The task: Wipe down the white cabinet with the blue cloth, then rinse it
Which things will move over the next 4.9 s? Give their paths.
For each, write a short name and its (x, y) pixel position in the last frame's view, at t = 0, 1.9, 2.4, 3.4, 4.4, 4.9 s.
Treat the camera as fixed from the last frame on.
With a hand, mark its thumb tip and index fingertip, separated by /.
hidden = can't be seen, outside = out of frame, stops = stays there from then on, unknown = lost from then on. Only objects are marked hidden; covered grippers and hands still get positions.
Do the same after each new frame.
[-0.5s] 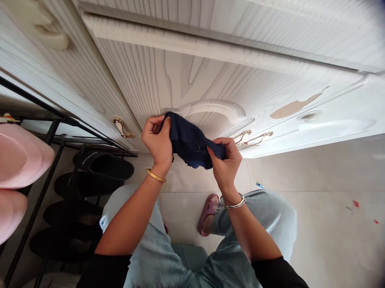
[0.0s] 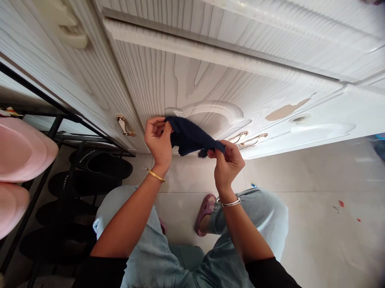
dark blue cloth: (192, 137) (178, 129) (174, 139) (205, 125) (188, 150) (212, 114)
right hand: (217, 145)/(217, 142) (177, 142)/(168, 137) (176, 148)/(169, 147) (207, 138)/(217, 130) (189, 155)/(191, 154) (209, 131)/(219, 119)

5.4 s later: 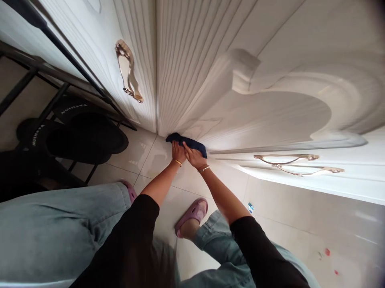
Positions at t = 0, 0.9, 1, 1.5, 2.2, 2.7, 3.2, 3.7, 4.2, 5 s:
dark blue cloth: (187, 142) (192, 128) (204, 110) (191, 127) (204, 113) (205, 115) (184, 130) (177, 141) (192, 150) (176, 143)
left hand: (187, 147)/(186, 147) (194, 138)/(191, 128) (203, 126)/(200, 113) (194, 137)/(190, 124) (199, 128)/(199, 111) (200, 131)/(201, 112) unknown

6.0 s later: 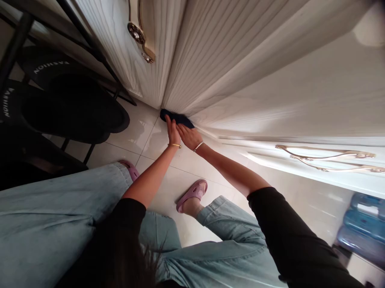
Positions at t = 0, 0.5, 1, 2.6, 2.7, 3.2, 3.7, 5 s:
dark blue cloth: (177, 118) (175, 113) (172, 118) (174, 117) (176, 118) (218, 140) (196, 127) (225, 143)
left hand: (172, 121)/(167, 116) (168, 111)/(163, 106) (165, 112)/(163, 111) unknown
right hand: (182, 133)/(175, 126) (179, 127)/(170, 120) (177, 125)/(169, 120) (180, 132)/(175, 125) (183, 132)/(177, 125) (219, 150)/(214, 144) (195, 138)/(190, 130) unknown

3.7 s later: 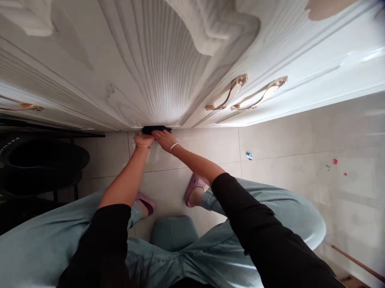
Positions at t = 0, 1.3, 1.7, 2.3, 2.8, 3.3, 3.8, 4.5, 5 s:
dark blue cloth: (156, 129) (189, 128) (191, 123) (184, 114) (161, 38) (162, 103) (169, 114) (179, 93) (92, 36)
left hand: (138, 132)/(148, 121) (184, 128)/(185, 123) (184, 124)/(186, 116) (173, 115)/(178, 106) unknown

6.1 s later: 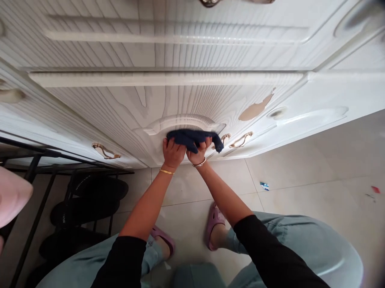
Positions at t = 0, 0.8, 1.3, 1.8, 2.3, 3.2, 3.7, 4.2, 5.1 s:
dark blue cloth: (192, 138) (178, 153) (188, 180) (165, 144) hidden hidden hidden hidden outside
left hand: (183, 148)/(184, 147) (170, 161)/(172, 156) (184, 179)/(188, 178) (158, 149)/(163, 153) unknown
right hand: (186, 147)/(185, 145) (182, 166)/(179, 157) (192, 177)/(187, 176) (162, 150)/(160, 143) outside unknown

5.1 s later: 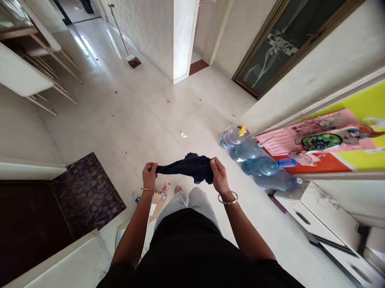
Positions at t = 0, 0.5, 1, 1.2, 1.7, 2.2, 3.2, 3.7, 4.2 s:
dark blue cloth: (189, 167) (160, 93) (118, 52) (104, 25) (81, 1) outside outside outside outside
left hand: (157, 163)/(153, 165) (148, 95)/(159, 97) (103, 60)/(112, 65) (96, 26)/(99, 35) (73, 3)/(78, 14) outside outside outside outside
right hand: (211, 160)/(211, 170) (168, 73)/(165, 81) (126, 34)/(128, 42) (113, 12)/(116, 19) outside outside outside outside outside

